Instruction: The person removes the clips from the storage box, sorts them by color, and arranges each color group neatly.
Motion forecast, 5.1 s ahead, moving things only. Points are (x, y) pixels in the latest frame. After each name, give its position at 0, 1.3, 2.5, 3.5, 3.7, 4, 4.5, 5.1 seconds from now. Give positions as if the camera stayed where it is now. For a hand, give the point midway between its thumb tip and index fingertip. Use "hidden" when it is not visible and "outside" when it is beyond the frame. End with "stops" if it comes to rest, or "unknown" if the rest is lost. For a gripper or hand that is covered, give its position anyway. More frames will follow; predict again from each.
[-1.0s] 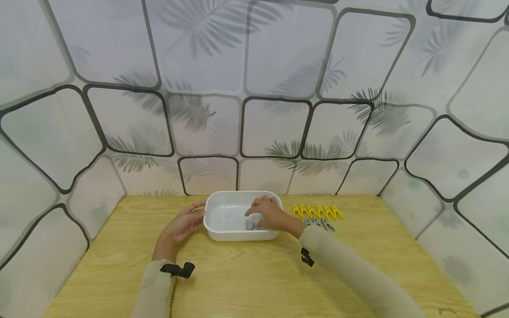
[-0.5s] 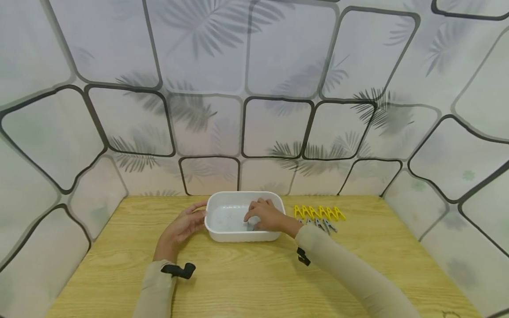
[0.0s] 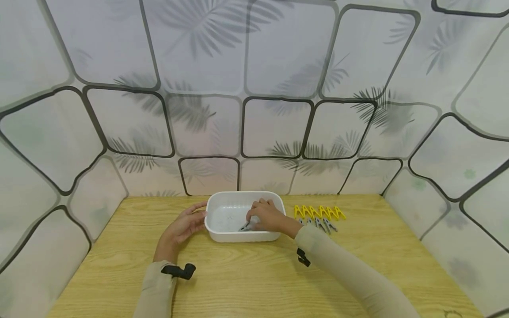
gray clothespin: (247, 227) (259, 201) (326, 207) (339, 223) stops
right hand: (249, 226) (265, 204) (329, 212) (342, 228) (341, 229) (339, 223) (307, 208) (268, 218)

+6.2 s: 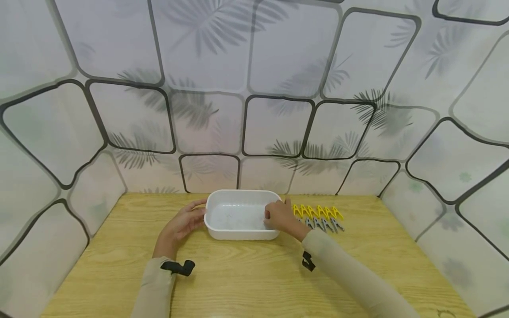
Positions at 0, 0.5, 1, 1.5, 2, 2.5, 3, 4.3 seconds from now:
gray clothespin: (265, 215) (262, 213) (258, 212) (256, 204) (270, 196) (307, 197) (337, 205) (343, 220)
right hand: (267, 220) (266, 219) (262, 216) (262, 208) (277, 202) (311, 203) (340, 211) (346, 224)

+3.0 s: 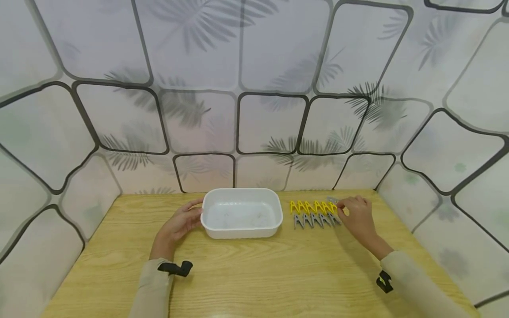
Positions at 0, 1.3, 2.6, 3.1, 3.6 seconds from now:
gray clothespin: (333, 201) (340, 215) stops
right hand: (337, 207) (344, 220) (339, 222) stops

